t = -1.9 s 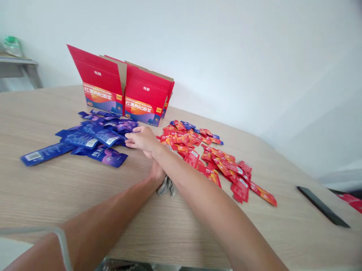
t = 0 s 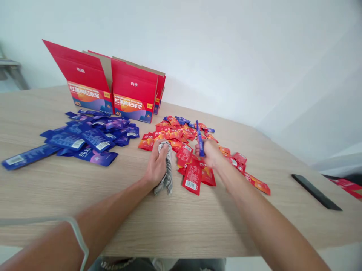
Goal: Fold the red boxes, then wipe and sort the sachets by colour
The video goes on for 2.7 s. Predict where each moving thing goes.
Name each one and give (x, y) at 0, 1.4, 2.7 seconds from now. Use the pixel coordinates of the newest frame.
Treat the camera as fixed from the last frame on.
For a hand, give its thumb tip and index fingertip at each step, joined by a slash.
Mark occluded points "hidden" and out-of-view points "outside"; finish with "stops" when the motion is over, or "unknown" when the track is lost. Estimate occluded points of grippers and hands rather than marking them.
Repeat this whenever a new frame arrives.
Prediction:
grey striped cloth: (166, 169) (150, 162) hidden
blue sachet: (200, 140) (154, 150) (161, 150)
left hand: (166, 144)/(167, 145) (152, 142)/(154, 147) unknown
right hand: (199, 139)/(197, 140) (150, 154)/(147, 145) (163, 149)/(163, 135)

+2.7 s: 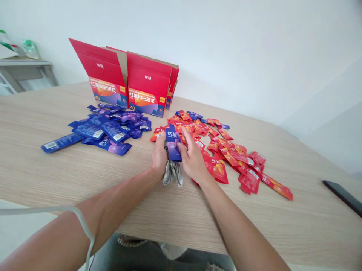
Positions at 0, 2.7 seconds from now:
blue sachet: (173, 143) (165, 149)
right hand: (174, 142)/(175, 128) (155, 155)/(161, 137)

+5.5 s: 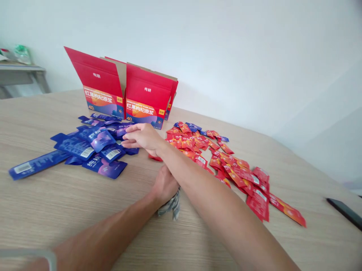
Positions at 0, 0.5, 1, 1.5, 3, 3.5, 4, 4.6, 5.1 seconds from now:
grey striped cloth: (171, 203) (209, 194) (215, 202) (220, 209) hidden hidden hidden (226, 215) (212, 221)
blue sachet: (223, 139) (223, 139) (223, 139) (223, 139) (215, 142) (210, 128) (212, 146) (167, 135) (189, 138)
heap of mostly red sachets: (218, 160) (218, 160) (218, 160) (199, 157) (205, 169) stops
left hand: (183, 168)/(186, 164) (212, 196)/(214, 189) unknown
right hand: (124, 137)/(127, 132) (199, 127)/(196, 126) (188, 123)/(193, 123) (187, 134)/(190, 132) (220, 146)/(218, 144) (217, 129)/(215, 131) (213, 141)/(213, 145) (171, 133)/(171, 137) (192, 135)/(192, 140)

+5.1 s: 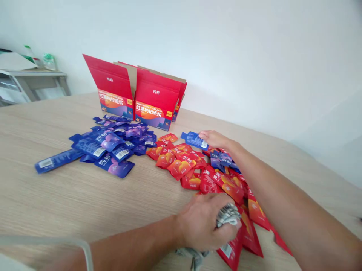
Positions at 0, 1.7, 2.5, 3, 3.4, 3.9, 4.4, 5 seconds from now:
grey striped cloth: (218, 230) (166, 176) (169, 177) (170, 177) (161, 172) (175, 185) (163, 178) (167, 192)
blue sachet: (195, 140) (198, 197) (177, 181) (189, 157) (172, 188) (179, 165) (175, 190) (121, 127)
left hand: (237, 231)/(234, 219) (169, 148)/(169, 153) unknown
right hand: (199, 137)/(199, 143) (207, 191)/(204, 202) (174, 171)/(160, 166) (193, 153)/(193, 140) (163, 197)/(159, 172) (181, 162)/(177, 160) (168, 198)/(160, 176) (119, 123)/(124, 125)

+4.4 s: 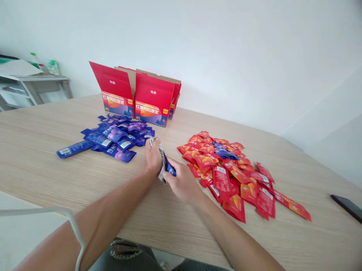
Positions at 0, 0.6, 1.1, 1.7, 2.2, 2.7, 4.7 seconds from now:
grey striped cloth: (161, 162) (165, 174) (167, 168) (168, 164) (171, 163) hidden (162, 163)
blue sachet: (169, 166) (127, 121) (125, 127) stops
blue sachet: hidden hidden (223, 151) (212, 144) (203, 137) (164, 140) (173, 162)
left hand: (156, 139)/(157, 142) (168, 144)/(165, 142) (168, 142)/(169, 144) stops
right hand: (164, 172)/(159, 158) (125, 118)/(129, 120) (154, 128)/(155, 126) unknown

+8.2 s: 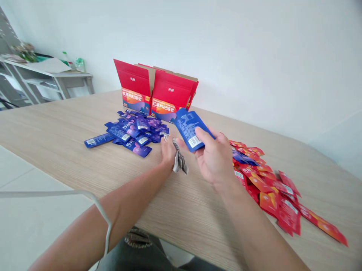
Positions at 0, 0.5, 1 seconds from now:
blue sachet: (192, 130) (143, 121) (144, 123)
right hand: (188, 131)/(185, 129) (143, 114)/(146, 115) (192, 134)/(191, 133)

